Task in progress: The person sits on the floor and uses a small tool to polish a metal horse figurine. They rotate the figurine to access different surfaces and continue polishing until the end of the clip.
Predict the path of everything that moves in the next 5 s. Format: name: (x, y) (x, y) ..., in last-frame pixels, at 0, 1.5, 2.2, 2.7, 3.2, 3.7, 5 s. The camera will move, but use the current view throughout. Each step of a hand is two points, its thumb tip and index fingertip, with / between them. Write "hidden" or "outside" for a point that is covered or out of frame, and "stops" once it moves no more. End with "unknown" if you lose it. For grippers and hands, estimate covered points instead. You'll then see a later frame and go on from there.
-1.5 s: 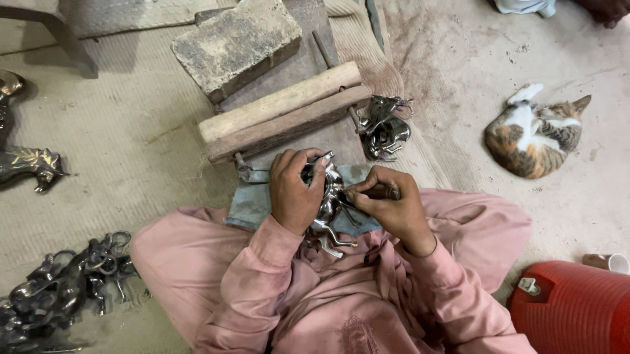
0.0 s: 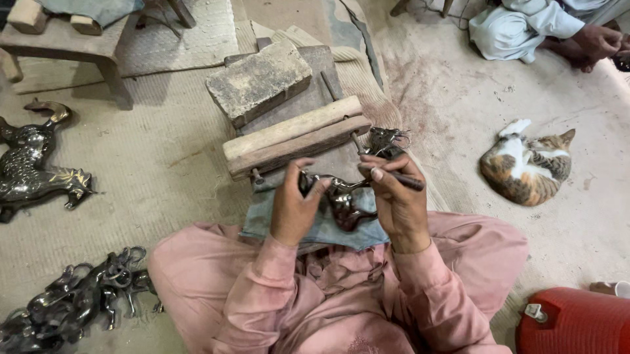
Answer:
dark metal horned animal figurine: (340, 196) (328, 188) (331, 192) (332, 191) (332, 192) (332, 190) (330, 187)
small dark-handled hand tool: (397, 177) (365, 196) (370, 190) (374, 206) (366, 194) (368, 194) (362, 197)
left hand: (329, 182)/(313, 164) (316, 169)/(306, 161) (317, 170)/(308, 162) (316, 168)/(307, 159) stops
right hand: (377, 173)/(387, 168) (348, 190)/(352, 192) (353, 195)/(361, 192) (358, 212)/(364, 206) (363, 210)/(364, 203) (370, 210)/(368, 204) (344, 192)/(349, 189)

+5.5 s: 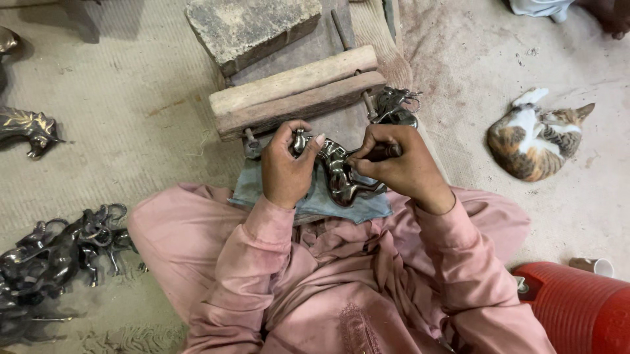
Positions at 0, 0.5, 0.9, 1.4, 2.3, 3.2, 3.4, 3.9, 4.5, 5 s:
dark metal horned animal figurine: (336, 165) (337, 166) (337, 167) (338, 167) (339, 167) (338, 175) (334, 194) (332, 196) (336, 208) (336, 210)
small dark-handled hand tool: (374, 154) (380, 165) (384, 178) (385, 188) (388, 186) (393, 219) (404, 206) (382, 160) (405, 183) (391, 191)
left hand: (323, 136)/(310, 131) (324, 136)/(312, 132) (324, 137)/(312, 131) (323, 137)/(314, 132) (322, 136)/(315, 131) (313, 150)/(310, 152) (298, 188)/(299, 190) (336, 234)/(312, 179) (312, 222)/(318, 205) (317, 233)/(325, 204)
right hand: (357, 164)/(365, 161) (364, 173)/(368, 169) (366, 183)/(372, 179) (367, 195)/(373, 189) (381, 201)/(388, 189) (372, 214)/(384, 216) (383, 201)/(398, 202) (363, 148)/(369, 150) (387, 179)/(390, 171) (371, 194)/(374, 185)

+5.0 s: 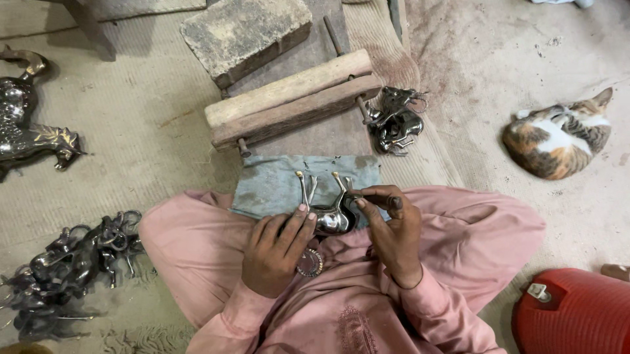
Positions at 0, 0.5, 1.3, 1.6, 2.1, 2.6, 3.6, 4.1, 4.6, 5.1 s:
dark metal horned animal figurine: (323, 219) (322, 218) (326, 219) (329, 217) (333, 212) (340, 200) (335, 212) (325, 221) stops
small dark-handled hand tool: (379, 200) (376, 202) (381, 194) (390, 203) (400, 207) (405, 215) (418, 225) (377, 207) (376, 201) (376, 198)
left hand: (305, 242)/(311, 214) (307, 239)/(309, 214) (304, 237)/(309, 213) (305, 235)/(311, 212) (304, 236)/(316, 204) (307, 218)/(321, 189) (294, 233)/(317, 204) (298, 237)/(310, 213) stops
right hand: (359, 202)/(362, 193) (357, 200)/(361, 192) (361, 211)/(358, 211) (372, 215)/(362, 210) (385, 212)/(385, 206) (389, 211)/(395, 204) (399, 221)/(401, 216) (361, 213)/(364, 206) (355, 210)/(351, 207) (360, 213)/(361, 217)

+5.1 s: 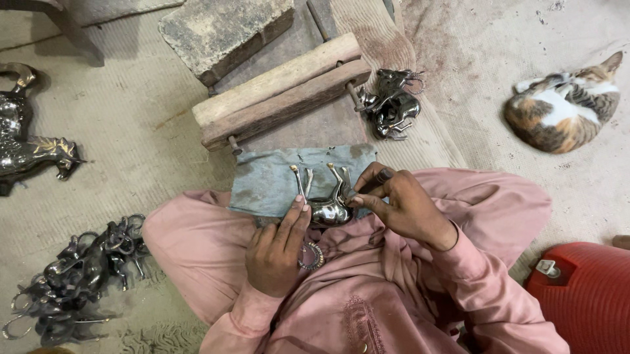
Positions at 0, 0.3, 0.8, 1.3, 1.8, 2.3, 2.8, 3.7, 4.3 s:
dark metal horned animal figurine: (322, 212) (324, 211) (326, 206) (333, 194) (332, 188) (318, 187) (316, 181) (326, 188) (320, 177)
small dark-handled hand tool: (371, 185) (381, 192) (393, 197) (403, 192) (402, 201) (406, 188) (393, 187) (401, 192) (396, 187)
left hand: (296, 232)/(305, 205) (296, 233)/(306, 203) (293, 227)/(308, 195) (313, 218)/(312, 183) (314, 208)/(314, 175) (300, 183)/(287, 172) (296, 166)/(279, 164) (305, 180)/(295, 181) (298, 158)/(284, 158)
right hand: (355, 202)/(357, 205) (362, 204)/(366, 197) (377, 203)/(380, 195) (384, 195)/(388, 188) (385, 200)/(391, 195) (386, 187)/(391, 179) (371, 185)/(379, 176) (381, 193)/(387, 185) (378, 188)/(384, 182)

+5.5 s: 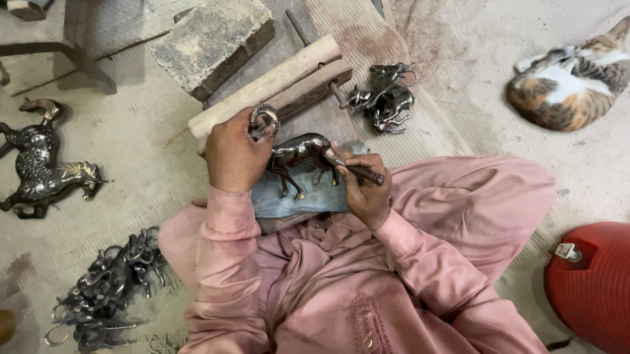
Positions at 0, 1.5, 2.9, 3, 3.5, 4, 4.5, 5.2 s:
dark metal horned animal figurine: (294, 153) (308, 194) (291, 161) (291, 159) (289, 155) (290, 152) (292, 153) (287, 147)
small dark-handled hand tool: (358, 170) (381, 187) (363, 155) (361, 150) (356, 156) (352, 167) (350, 175) (352, 195)
left hand: (271, 129)/(260, 111) (288, 199)/(276, 198) (271, 140)/(258, 129) (270, 138)/(255, 124) (267, 134)/(250, 114) (267, 129)/(256, 113) (267, 130)/(256, 117) (303, 132)/(278, 98)
right hand: (340, 168)/(349, 164) (362, 191)/(367, 180) (345, 157)/(350, 149) (343, 152)/(348, 144) (338, 156)/(346, 147) (334, 163)/(346, 157) (333, 171)/(343, 167) (335, 195)/(344, 190)

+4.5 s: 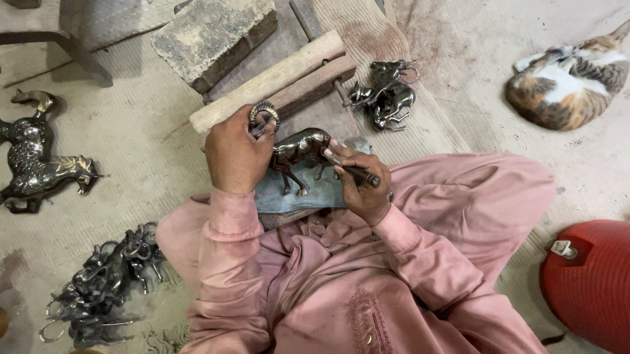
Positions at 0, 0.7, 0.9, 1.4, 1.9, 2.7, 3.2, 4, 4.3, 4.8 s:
dark metal horned animal figurine: (295, 148) (293, 142) (298, 139) (307, 150) (306, 152) (306, 150) stops
small dark-handled hand tool: (354, 171) (357, 191) (356, 187) (365, 169) (342, 146) (351, 154) (353, 178) (367, 167) (358, 138) (359, 135)
left hand: (271, 125)/(260, 111) (310, 127)/(285, 92) (304, 114)/(285, 74) (310, 124)/(302, 93) stops
right hand: (337, 167)/(347, 163) (340, 191)/(348, 186) (338, 187)/(346, 182) (346, 171)/(352, 163) (322, 148)/(328, 138) (327, 162)/(332, 154) (330, 176)/(340, 169) (347, 167)/(352, 164) (342, 145)/(347, 135) (338, 148)/(330, 144)

